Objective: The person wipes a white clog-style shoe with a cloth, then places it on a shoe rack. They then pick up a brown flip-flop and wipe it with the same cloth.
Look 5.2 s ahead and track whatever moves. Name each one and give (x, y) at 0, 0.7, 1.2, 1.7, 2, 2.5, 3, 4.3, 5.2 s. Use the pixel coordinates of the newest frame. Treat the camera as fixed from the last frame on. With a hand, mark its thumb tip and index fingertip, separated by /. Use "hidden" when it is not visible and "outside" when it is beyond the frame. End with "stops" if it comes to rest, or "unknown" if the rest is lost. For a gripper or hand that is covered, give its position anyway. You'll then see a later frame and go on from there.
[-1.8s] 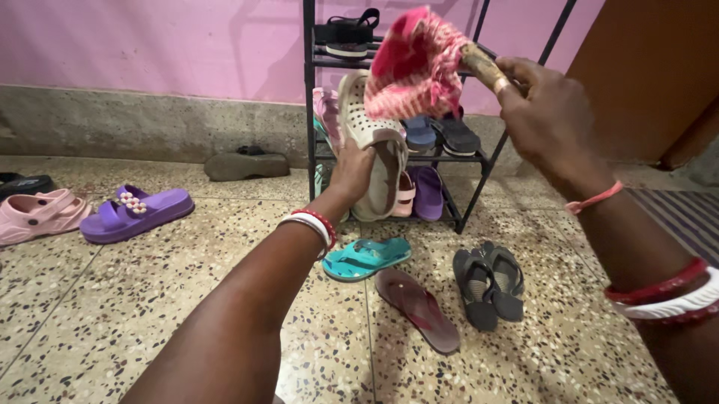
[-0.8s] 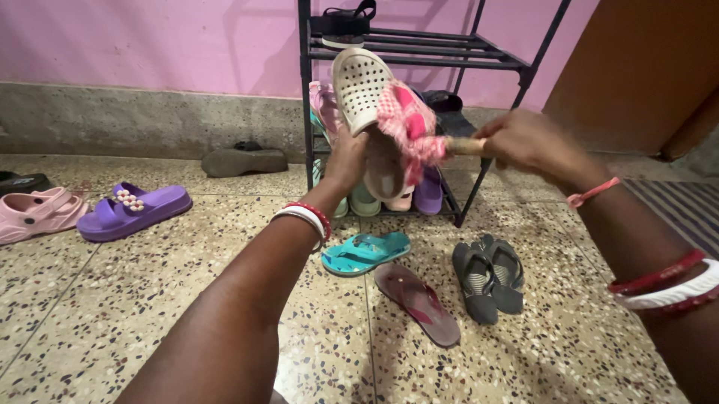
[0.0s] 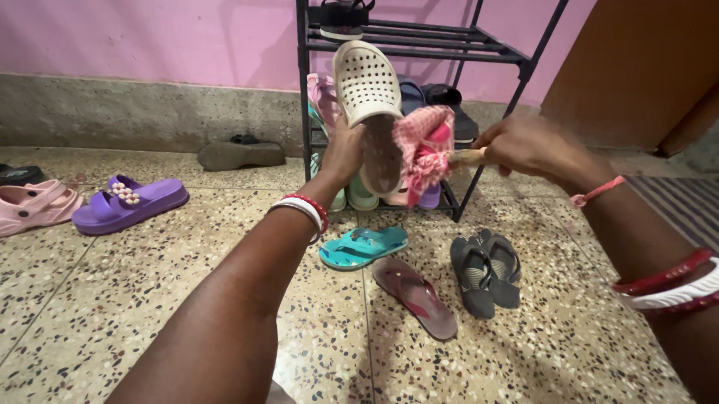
white perforated clog: (370, 116) (360, 124) (370, 128) (353, 123) (367, 128) (354, 127) (368, 124) (368, 136) (357, 125)
red checkered cloth duster on a stick: (427, 151) (401, 132) (390, 55) (401, 126) (387, 38) (401, 135) (427, 175) (410, 72) (384, 118)
left hand: (361, 134)/(363, 121) (375, 161)/(369, 150) (364, 148)/(371, 151) (364, 140)/(357, 119) (373, 146)/(359, 124) (358, 137)/(353, 122) (373, 145)/(356, 122) (354, 140)/(354, 109) (350, 140)/(352, 126)
right hand: (472, 154)/(478, 152) (468, 141)/(468, 142) (495, 73)/(486, 57) (472, 130)/(468, 131) (482, 83)/(477, 63) (480, 111)/(476, 109) (458, 162)/(470, 163) (486, 80)/(481, 64) (444, 153)/(437, 153)

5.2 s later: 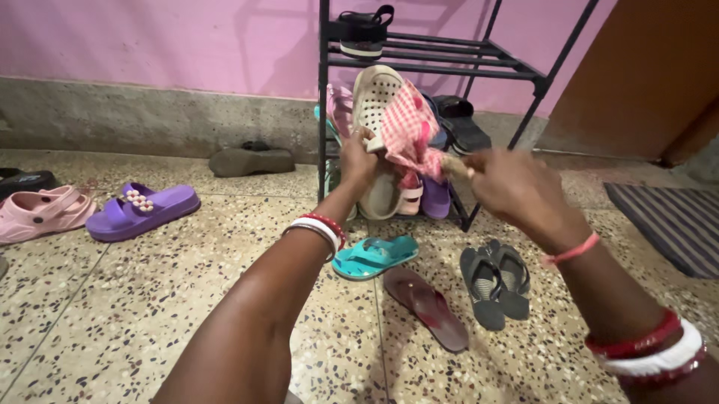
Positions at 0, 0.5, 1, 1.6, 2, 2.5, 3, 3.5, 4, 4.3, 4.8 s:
white perforated clog: (376, 139) (379, 141) (371, 138) (403, 161) (405, 154) (395, 155) (393, 143) (394, 154) (383, 140) (388, 152) (382, 141)
red checkered cloth duster on a stick: (411, 137) (426, 75) (430, 148) (445, 151) (473, 109) (453, 187) (435, 188) (472, 86) (463, 183) (455, 107) (478, 193)
left hand: (369, 154)/(372, 140) (372, 156)/(369, 142) (353, 144)/(345, 133) (401, 159)/(399, 147) (415, 164)/(406, 152) (406, 169)/(399, 154) (414, 164)/(406, 154) (414, 158)/(398, 166) (404, 160)/(390, 161) (410, 161)/(391, 159) (405, 171)/(385, 145)
right hand: (473, 174)/(463, 172) (491, 139)/(485, 117) (491, 177)/(480, 170) (519, 205)/(506, 193) (536, 179)/(531, 161) (514, 210)/(498, 199) (498, 230)/(483, 223) (526, 160)/(527, 132) (529, 205)/(515, 198) (536, 170)/(531, 143) (544, 201)/(527, 190)

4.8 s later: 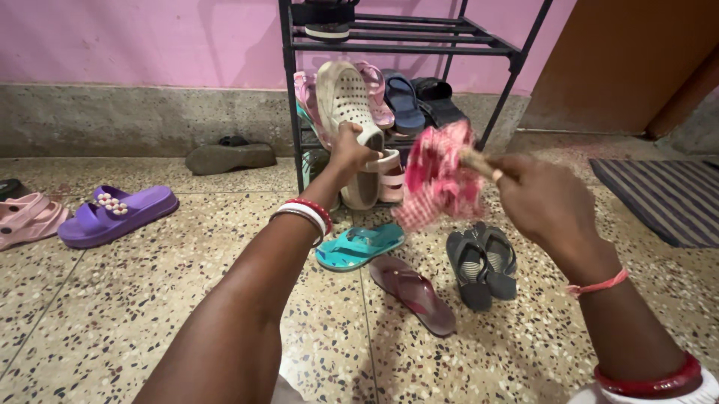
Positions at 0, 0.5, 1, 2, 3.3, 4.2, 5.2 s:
white perforated clog: (352, 128) (345, 127) (349, 133) (367, 141) (378, 145) (356, 127) (358, 134)
red checkered cloth duster on a stick: (443, 174) (435, 225) (414, 98) (417, 196) (434, 61) (402, 158) (411, 125)
left hand: (377, 157)/(356, 131) (378, 156)/(346, 122) (385, 159)/(355, 126) (393, 159)/(373, 147) (389, 150)/(371, 141) (374, 133)/(369, 124) (374, 139)/(353, 133)
right hand: (506, 177)/(491, 168) (462, 226)/(475, 215) (485, 163)/(479, 140) (484, 192)/(470, 186) (486, 140)/(490, 105) (474, 196)/(459, 190) (491, 160)/(487, 138)

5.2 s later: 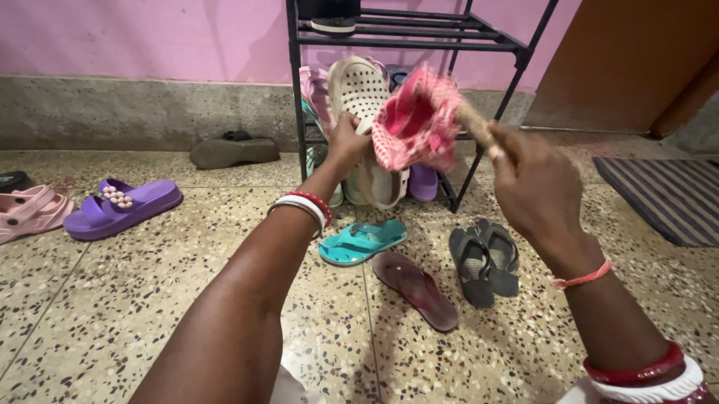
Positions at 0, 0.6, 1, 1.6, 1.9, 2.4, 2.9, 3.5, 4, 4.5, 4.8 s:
white perforated clog: (364, 129) (368, 131) (386, 146) (378, 153) (371, 155) (380, 183) (393, 203) (368, 199) (351, 210) (352, 189) (343, 201)
red checkered cloth duster on a stick: (419, 121) (433, 203) (445, 59) (441, 9) (435, 170) (394, 111) (444, 172) (417, 195) (403, 232) (397, 219) (423, 227)
left hand: (381, 135)/(359, 129) (364, 133)/(358, 128) (368, 146)/(370, 136) (387, 163)/(377, 148) (384, 149)/(378, 156) (393, 166)/(396, 172) (404, 189)/(407, 181) (383, 202)/(372, 188) (362, 212)/(354, 200) (367, 201)/(359, 187) (353, 209)/(345, 196)
right hand: (500, 158)/(496, 135) (487, 189)/(480, 186) (504, 142)/(505, 115) (500, 123)/(505, 88) (475, 195)/(477, 191) (468, 157)/(464, 136) (507, 185)/(494, 168) (474, 210)/(459, 198) (427, 236)/(445, 235) (413, 245)/(430, 249) (439, 225)/(453, 226)

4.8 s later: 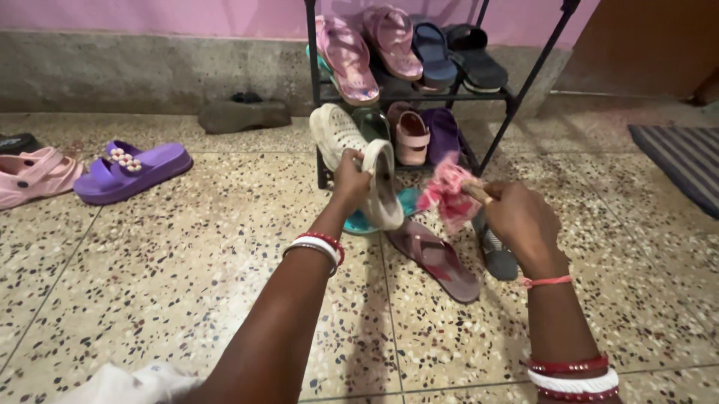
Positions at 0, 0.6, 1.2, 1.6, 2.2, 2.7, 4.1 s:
white perforated clog: (359, 164) (352, 156) (356, 157) (355, 155) (397, 155) (401, 125) (383, 106)
red checkered cloth duster on a stick: (452, 193) (420, 194) (425, 222) (411, 158) (464, 121) (482, 158) (462, 153)
left hand: (370, 172)/(362, 159) (363, 168)/(355, 154) (365, 171)/(361, 156) (371, 169)/(363, 155) (400, 176)/(398, 162) (407, 151)/(405, 137) (395, 134)/(389, 118)
right hand: (470, 191)/(485, 191) (460, 199)/(466, 197) (444, 211)/(458, 211) (460, 193)/(451, 179) (520, 162)/(511, 140) (544, 164)/(539, 147) (506, 172)/(502, 154)

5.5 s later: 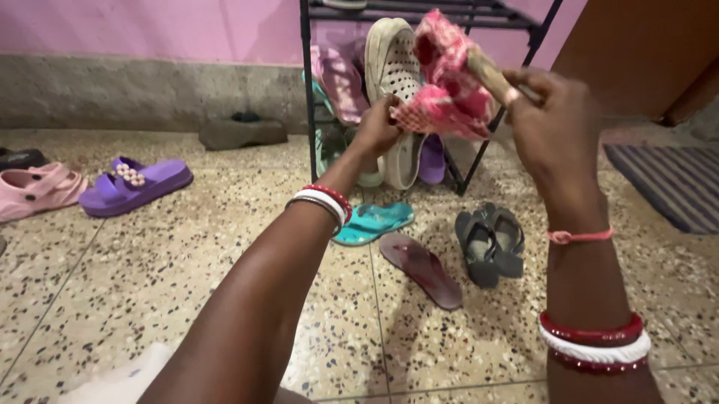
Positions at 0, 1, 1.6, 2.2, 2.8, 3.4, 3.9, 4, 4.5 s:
white perforated clog: (394, 99) (385, 107) (381, 97) (378, 95) (370, 92) (370, 89) (379, 97) (381, 92) (385, 98)
red checkered cloth duster on a stick: (449, 81) (423, 36) (445, 55) (443, 57) (455, 87) (453, 141) (426, 101) (448, 124) (478, 20)
left hand: (409, 124)/(403, 104) (394, 105)/(388, 94) (394, 115)/(392, 96) (392, 118)/(386, 101) (380, 113)/(376, 98) (375, 112)/(374, 97) (388, 100)/(375, 100) (384, 95)/(373, 98) (381, 89)/(377, 97)
right hand: (516, 102)/(503, 83) (486, 105)/(483, 74) (495, 110)/(498, 82) (511, 113)/(508, 82) (534, 118)/(528, 99) (531, 145)/(515, 137) (512, 147)/(499, 146) (514, 157)/(505, 161) (536, 107)/(536, 80)

